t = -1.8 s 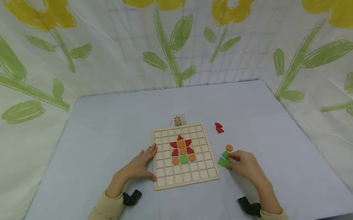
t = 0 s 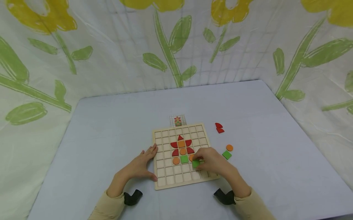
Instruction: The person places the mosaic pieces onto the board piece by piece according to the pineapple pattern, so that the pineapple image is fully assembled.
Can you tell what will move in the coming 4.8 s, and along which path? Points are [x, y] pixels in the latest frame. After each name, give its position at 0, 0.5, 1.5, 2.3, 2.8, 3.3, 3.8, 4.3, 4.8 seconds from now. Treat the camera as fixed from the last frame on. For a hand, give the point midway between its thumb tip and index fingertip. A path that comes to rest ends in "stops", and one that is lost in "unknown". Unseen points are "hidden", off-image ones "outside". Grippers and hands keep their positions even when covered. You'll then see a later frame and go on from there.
orange round tile: [229, 148] [229, 148] [229, 148] [229, 148] [229, 147] [229, 148] [230, 148] [228, 147] [218, 149]
right hand: [192, 166] [191, 168] [191, 167] [222, 149] [227, 147] [227, 149] [227, 149] [224, 147] [214, 150]

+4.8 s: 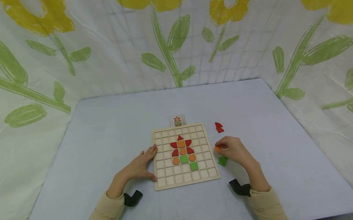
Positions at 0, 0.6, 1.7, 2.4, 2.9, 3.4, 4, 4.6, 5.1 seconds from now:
orange round tile: [218, 149] [204, 155] [186, 167] stops
green square tile: [226, 155] [226, 155] [226, 155] [226, 155] [226, 155] [226, 155] [226, 154] [229, 153] [219, 153]
right hand: [214, 150] [200, 156] [181, 170] [181, 171] [190, 165] [218, 154] [223, 155] [226, 156] [216, 154]

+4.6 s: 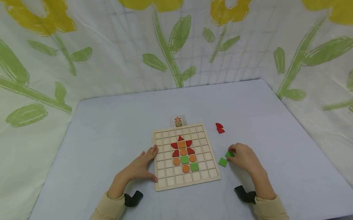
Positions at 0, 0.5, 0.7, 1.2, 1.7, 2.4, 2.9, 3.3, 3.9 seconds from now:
green square tile: [229, 154] [220, 153] [215, 155] [201, 160] [185, 167] [178, 170] stops
right hand: [226, 156] [217, 155] [211, 156] [197, 162] [180, 170] [173, 171] [174, 172] [175, 170] [211, 128]

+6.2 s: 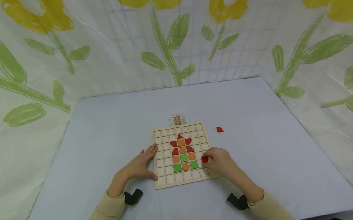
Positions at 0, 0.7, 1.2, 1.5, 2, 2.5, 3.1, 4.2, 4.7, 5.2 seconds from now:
red quarter-circle tile: [205, 160] [196, 173] stops
green square tile: [222, 160] [222, 160] [222, 160] [222, 160] [222, 158] [219, 156] [197, 164] [187, 175] stops
right hand: [201, 163] [191, 175] [194, 173] [214, 162] [219, 161] [217, 158] [193, 167] [185, 177] [185, 176] [185, 172]

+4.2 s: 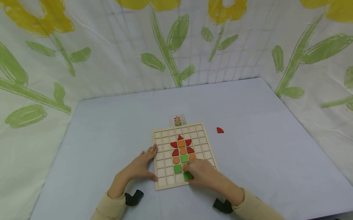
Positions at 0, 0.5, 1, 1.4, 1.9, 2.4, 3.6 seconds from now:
right hand: [186, 178] [185, 177] [186, 173] [209, 135] [217, 130] [214, 132] unknown

